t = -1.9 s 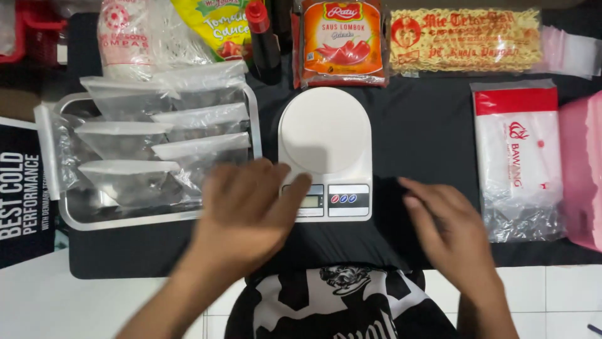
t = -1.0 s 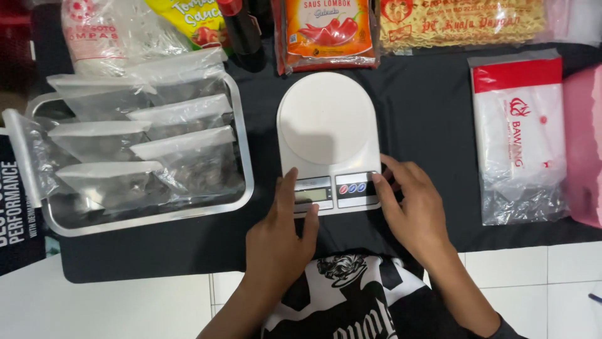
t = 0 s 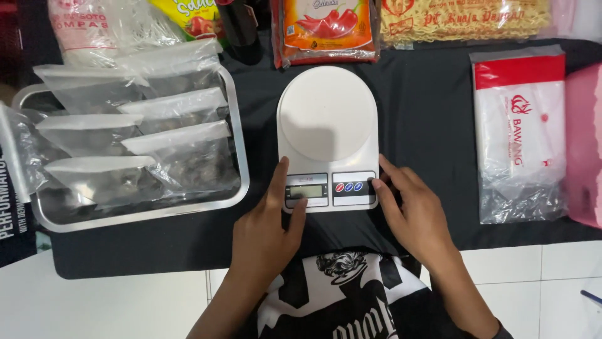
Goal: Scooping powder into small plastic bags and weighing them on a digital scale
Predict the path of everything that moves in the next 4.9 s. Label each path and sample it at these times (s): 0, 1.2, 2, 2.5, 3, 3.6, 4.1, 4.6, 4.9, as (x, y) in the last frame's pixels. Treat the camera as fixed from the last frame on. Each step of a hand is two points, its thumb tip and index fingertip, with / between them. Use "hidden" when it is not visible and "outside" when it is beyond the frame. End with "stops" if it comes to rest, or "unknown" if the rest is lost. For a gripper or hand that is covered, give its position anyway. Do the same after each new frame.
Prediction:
red and white Bawang plastic bag pack: (520, 135) (520, 135) (530, 146) (487, 168) (487, 164) (492, 160) stops
pink tub of white powder: (586, 146) (586, 146) (586, 146) (586, 146) (586, 146) (586, 146) (586, 146) outside outside
left hand: (301, 203)/(283, 161) (403, 199)/(413, 175) (506, 146)/(473, 119) (457, 158)/(447, 131) (462, 159)/(452, 123) (466, 169)/(453, 123) (558, 158)/(552, 141) outside/(594, 98) outside/(591, 98)
right hand: (379, 182)/(379, 157) (459, 175)/(459, 163) (490, 184)/(493, 180) (518, 178)/(529, 168) (515, 172)/(528, 155) (530, 160)/(539, 138) outside outside outside

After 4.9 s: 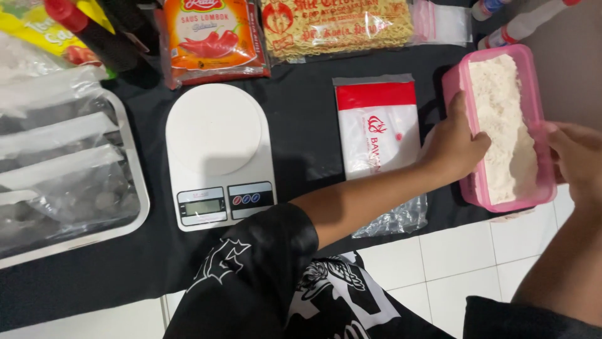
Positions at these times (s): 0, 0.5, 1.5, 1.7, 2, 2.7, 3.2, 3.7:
white digital kitchen scale: (220, 157) (220, 157) (220, 157) (220, 157) (221, 162) (194, 176) (169, 185) (173, 186)
pink tub of white powder: (501, 128) (467, 132) (312, 154) stops
left hand: (481, 136)/(460, 92) (437, 143)/(420, 72) (269, 162)/(266, 116) (238, 171)/(203, 105) (233, 189)/(183, 98) (184, 204)/(127, 116) (156, 219)/(101, 133) (250, 152)/(250, 120)
right hand: (540, 126)/(532, 127) (525, 141)/(511, 136) (358, 153)/(356, 146) (295, 157)/(294, 115) (244, 177)/(218, 93) (223, 193)/(175, 110) (198, 203)/(147, 118) (366, 135)/(364, 128)

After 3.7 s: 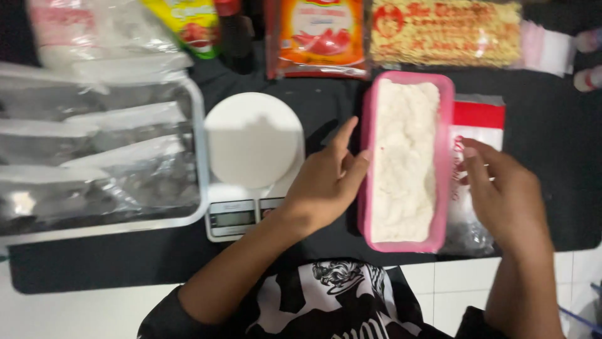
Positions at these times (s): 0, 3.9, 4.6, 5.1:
right hand: (469, 153)/(459, 144) (532, 176)/(529, 156) (520, 180)/(519, 160) (518, 181)/(517, 158)

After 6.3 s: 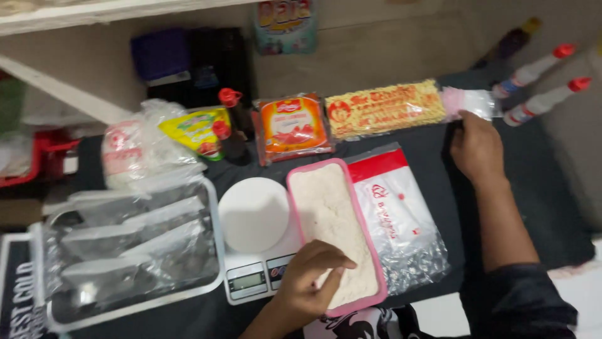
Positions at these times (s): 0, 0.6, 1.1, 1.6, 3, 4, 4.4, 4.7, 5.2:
small clear zip bag: hidden hidden hidden hidden (441, 128) (304, 199) (315, 184) (337, 207) (364, 180)
left hand: (342, 265)/(354, 266) (344, 220)/(353, 206) (430, 167)/(437, 158) (444, 128)/(442, 126) (359, 135)/(368, 129) (286, 200)/(288, 201) (300, 198)/(298, 193) (325, 218)/(323, 212) (316, 277)/(320, 270)
right hand: (461, 132)/(461, 112) (459, 141)/(448, 129) (469, 123)/(471, 112) (464, 119)/(466, 115) (457, 116)/(454, 113) (368, 219)/(361, 196) (391, 185)/(376, 173) (356, 191)/(350, 186) (379, 163)/(375, 162)

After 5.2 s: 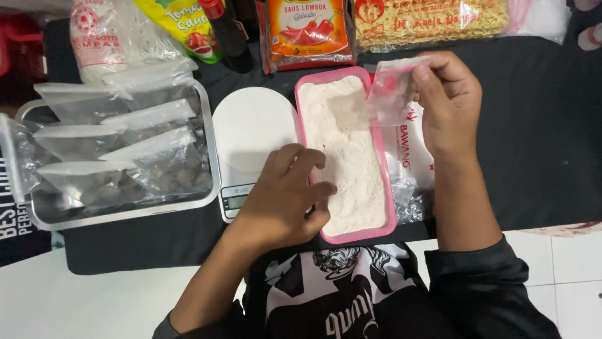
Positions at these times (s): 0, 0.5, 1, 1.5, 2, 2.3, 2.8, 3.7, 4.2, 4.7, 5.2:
small clear zip bag: (395, 92) (395, 98) (397, 99) (402, 98) (402, 99) (400, 98) (400, 97) (392, 116) (394, 113) (385, 109) (369, 118)
small red plastic spoon: hidden hidden hidden hidden (338, 189) (339, 191) (342, 185) (336, 153) (338, 172) (339, 186) (339, 186)
left hand: (323, 202)/(328, 194) (323, 197)/(331, 175) (327, 188)/(331, 180) (335, 173)/(332, 183) (335, 168)/(328, 168) (329, 199)/(333, 190) (333, 185)/(331, 182) (333, 156)/(328, 158) (332, 179)/(325, 187) (335, 148)/(336, 143) (338, 118)/(336, 113)
right hand: (420, 68)/(414, 68) (416, 81)/(411, 79) (419, 80)/(413, 81) (425, 75)/(421, 75) (424, 74)/(418, 74) (423, 75)/(416, 74) (423, 74)/(417, 74) (413, 98)/(408, 95) (422, 95)/(419, 91) (413, 93)/(409, 93) (399, 99)/(385, 93)

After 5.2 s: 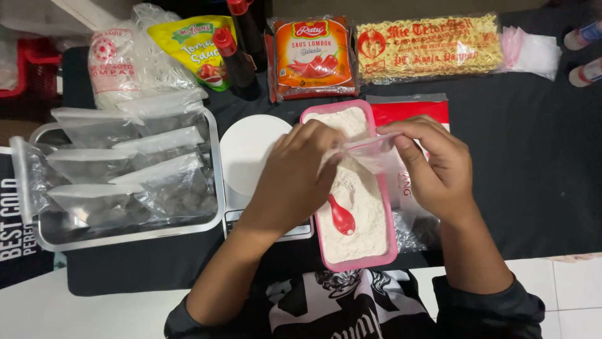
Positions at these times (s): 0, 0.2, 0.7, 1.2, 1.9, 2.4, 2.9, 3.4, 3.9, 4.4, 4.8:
small clear zip bag: (371, 153) (380, 155) (371, 145) (378, 147) (353, 161) (347, 168) (340, 167) (381, 148) (386, 149) (391, 145) (384, 131)
small red plastic spoon: (340, 216) (340, 216) (340, 216) (340, 216) (340, 216) (340, 216) (340, 216) (343, 219) (343, 224) (340, 195) (337, 168)
left hand: (341, 152)/(339, 146) (337, 153)/(351, 138) (346, 149)/(345, 151) (337, 145)/(317, 170) (333, 158)/(345, 158) (328, 194)/(356, 174) (336, 201)/(355, 180) (335, 214)/(336, 206) (343, 215)/(340, 209) (334, 182)/(339, 187) (331, 172)/(333, 166)
right hand: (399, 136)/(385, 130) (396, 135)/(378, 124) (370, 156)/(393, 110) (365, 162)/(377, 115) (348, 169)/(349, 136) (344, 184)/(337, 151) (343, 182)/(333, 150) (368, 169)/(373, 132) (375, 170)/(380, 132) (382, 161)/(390, 121) (377, 148)/(379, 110)

